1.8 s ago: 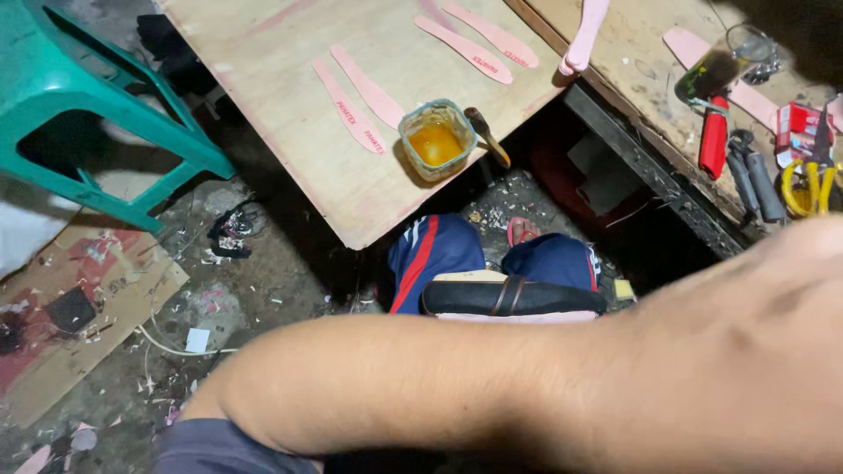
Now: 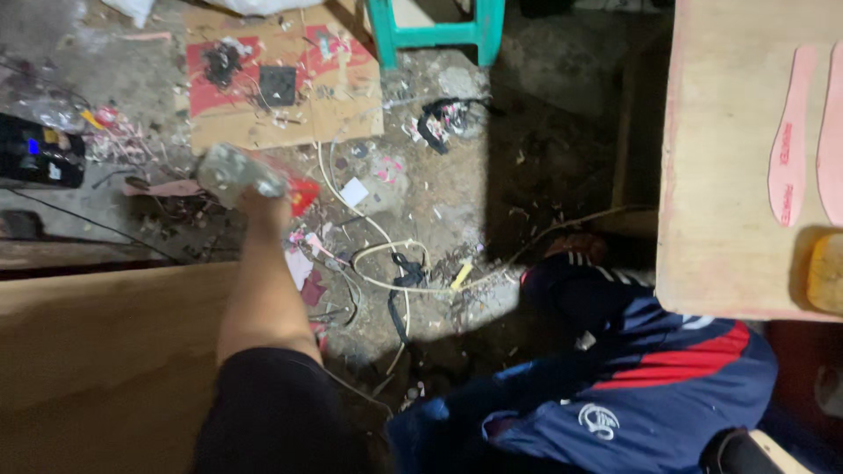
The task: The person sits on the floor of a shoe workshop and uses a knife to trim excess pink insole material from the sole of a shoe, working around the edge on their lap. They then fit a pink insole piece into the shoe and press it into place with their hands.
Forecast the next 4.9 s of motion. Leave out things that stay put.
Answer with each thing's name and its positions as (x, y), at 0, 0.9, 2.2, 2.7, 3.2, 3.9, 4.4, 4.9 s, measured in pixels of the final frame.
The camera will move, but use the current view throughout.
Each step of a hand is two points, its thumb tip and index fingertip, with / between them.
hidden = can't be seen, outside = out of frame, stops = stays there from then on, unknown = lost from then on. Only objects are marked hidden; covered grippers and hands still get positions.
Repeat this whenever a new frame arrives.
red glue tin: (257, 183) (741, 459) stops
black shoe with pink insole: (753, 456) (714, 436) (674, 346) (723, 369) (722, 364) (765, 379) (747, 371) (748, 376)
left hand: (298, 196)/(264, 169) outside/(776, 435) (741, 384)/(775, 289) (828, 401)/(820, 316) (825, 420)/outside outside outside/(824, 320) outside/(817, 336)
right hand: (739, 473)/(760, 441) outside outside outside outside outside outside/(781, 453) outside/(817, 460)

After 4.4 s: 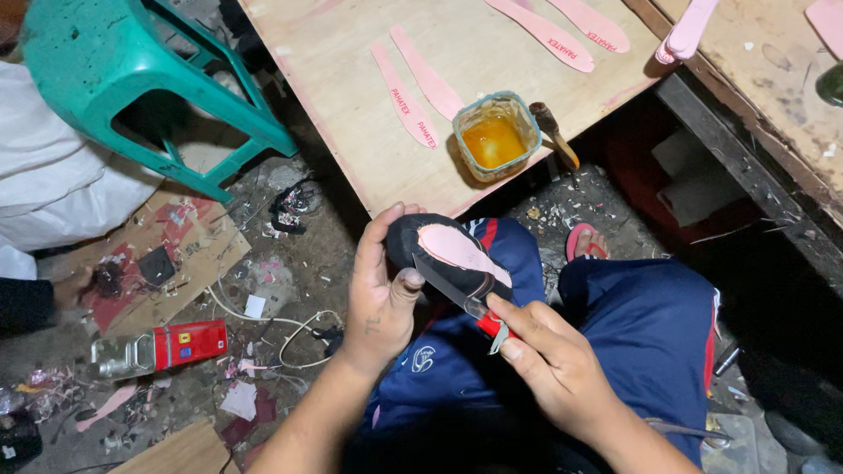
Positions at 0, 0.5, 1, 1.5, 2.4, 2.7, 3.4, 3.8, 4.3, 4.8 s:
black shoe with pink insole: (448, 262) (453, 263) (458, 261) (465, 268) (471, 261) (488, 288) (535, 338) (532, 340) (530, 340) (535, 346)
red-handled knife: (482, 317) (477, 306) (485, 306) (498, 319) (534, 338) (624, 328) (607, 302) (597, 288) stops
left hand: (419, 279)/(401, 208) (429, 289)/(409, 219) (437, 282)/(413, 220) (445, 288)/(420, 227) (447, 268)/(435, 207) (448, 227)/(486, 202) (518, 240)/(576, 254) (522, 246)/(574, 259) (522, 246)/(573, 257) (532, 261)/(578, 265)
right hand: (509, 347)/(494, 302) (503, 338)/(495, 293) (507, 335)/(499, 292) (520, 349)/(510, 307) (565, 371)/(544, 336) (596, 369)/(593, 346) (613, 316)/(599, 314) (598, 299)/(593, 299) (594, 299)/(591, 296) (599, 308)/(598, 305)

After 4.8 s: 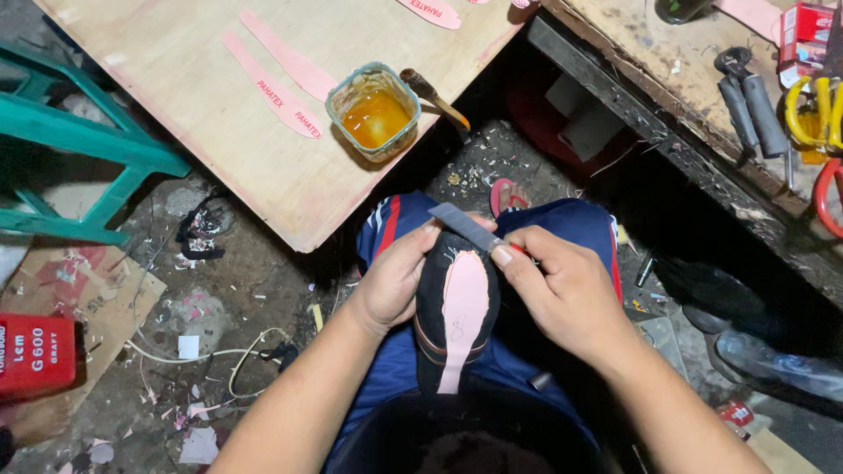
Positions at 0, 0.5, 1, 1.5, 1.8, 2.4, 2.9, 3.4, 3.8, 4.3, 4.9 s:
black shoe with pink insole: (457, 309) (457, 305) (456, 307) (447, 300) (461, 300) (491, 286) (501, 261) (491, 282) (491, 270) (472, 270) (469, 282)
red-handled knife: (490, 242) (511, 242) (494, 248) (527, 283) (556, 262) (583, 243) (593, 250) (608, 240) (609, 237) (627, 306) (627, 311)
left hand: (436, 227)/(481, 220) (432, 217)/(478, 217) (434, 225)/(483, 220) (414, 214)/(469, 217) (438, 215)/(494, 221) (507, 213)/(525, 206) (512, 257)/(507, 221) (492, 256)/(487, 215) (404, 279)/(412, 251) (410, 290)/(409, 254) (572, 394)/(564, 346)
right hand: (505, 257)/(506, 254) (521, 254)/(525, 252) (502, 258)/(506, 257) (534, 294)/(541, 290) (526, 297)/(546, 266) (533, 239)/(542, 237) (554, 240)/(563, 229) (576, 247)/(585, 240) (579, 231)/(587, 233) (606, 299)/(619, 297) (638, 299)/(615, 294)

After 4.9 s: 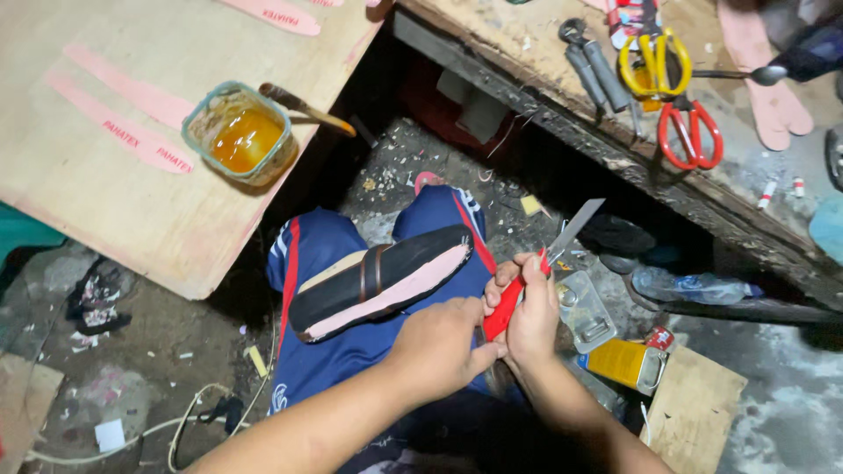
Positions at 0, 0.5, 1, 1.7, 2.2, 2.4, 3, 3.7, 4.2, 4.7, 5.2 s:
black shoe with pink insole: (381, 283) (381, 283) (412, 263) (363, 240) (365, 289) (363, 301) (354, 304) (355, 304) (358, 306) (354, 305) (372, 271)
red-handled knife: (533, 273) (551, 311) (575, 318) (544, 293) (518, 272) (453, 310) (411, 325) (404, 325) (414, 332) (424, 325) (477, 268)
wooden-handled hammer: (499, 381) (545, 353) (559, 319) (683, 78) hidden hidden hidden hidden hidden hidden (654, 74)
left hand: (500, 364)/(485, 321) (478, 380)/(497, 362) (424, 281)/(420, 226) (338, 201)/(345, 188) (322, 242)/(353, 231) (327, 259)/(346, 243) (308, 263)/(329, 249) (311, 264)/(337, 252) (314, 264)/(339, 254) (308, 266)/(332, 252) (366, 298)/(338, 244)
right hand: (540, 260)/(521, 260) (539, 331)/(537, 308) (546, 337)/(559, 310) (663, 133)/(693, 110) (527, 263)/(518, 248) (455, 332)/(443, 285) (426, 331)/(411, 313) (426, 335)/(407, 313) (433, 341)/(414, 318) (444, 337)/(428, 311) (488, 302)/(478, 263)

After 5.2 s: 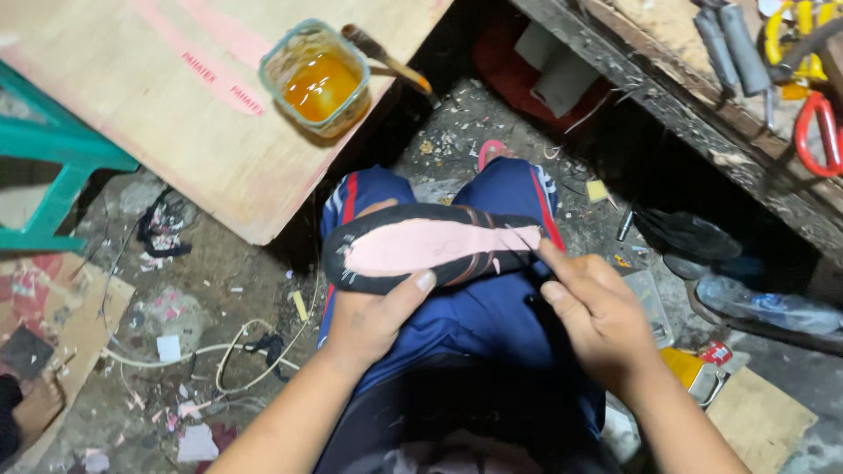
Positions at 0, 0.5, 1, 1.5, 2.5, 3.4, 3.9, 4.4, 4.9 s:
black shoe with pink insole: (432, 246) (438, 255) (442, 250) (447, 246) (448, 235) (460, 272) (456, 279) stops
red-handled knife: (543, 258) (525, 269) (520, 263) (524, 264) (571, 260) (509, 306) (499, 305) (501, 316) (505, 323)
left hand: (425, 275)/(403, 214) (429, 283)/(413, 219) (431, 277)/(421, 216) (435, 272)/(432, 216) (434, 263)/(433, 210) (443, 208)/(458, 217) (437, 217)/(452, 223) (436, 220)/(452, 227) (439, 224)/(455, 231)
right hand: (549, 296)/(545, 253) (522, 300)/(519, 263) (524, 292)/(519, 259) (531, 292)/(526, 260) (580, 285)/(565, 263) (523, 310)/(521, 323) (511, 310)/(514, 321) (512, 319)/(515, 338) (515, 327)/(522, 352)

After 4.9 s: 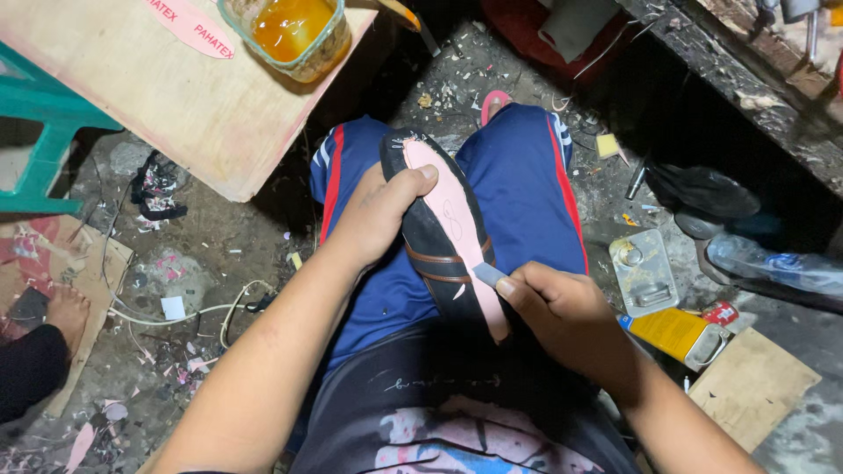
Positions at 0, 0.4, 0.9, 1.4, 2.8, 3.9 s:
black shoe with pink insole: (447, 237) (442, 235) (416, 164) (456, 179) (454, 167) (429, 177)
red-handled knife: (497, 279) (498, 290) (588, 243) (588, 191) (646, 145) hidden
left hand: (425, 173)/(444, 181) (422, 172)/(442, 180) (380, 141)/(390, 130) (461, 194)/(463, 164) (411, 164)/(429, 133) (350, 173)/(363, 147)
right hand: (507, 283)/(514, 308) (514, 292)/(520, 312) (564, 249)/(589, 212) (539, 214)/(576, 180) (603, 180)/(634, 154) (660, 18)/(642, 17)

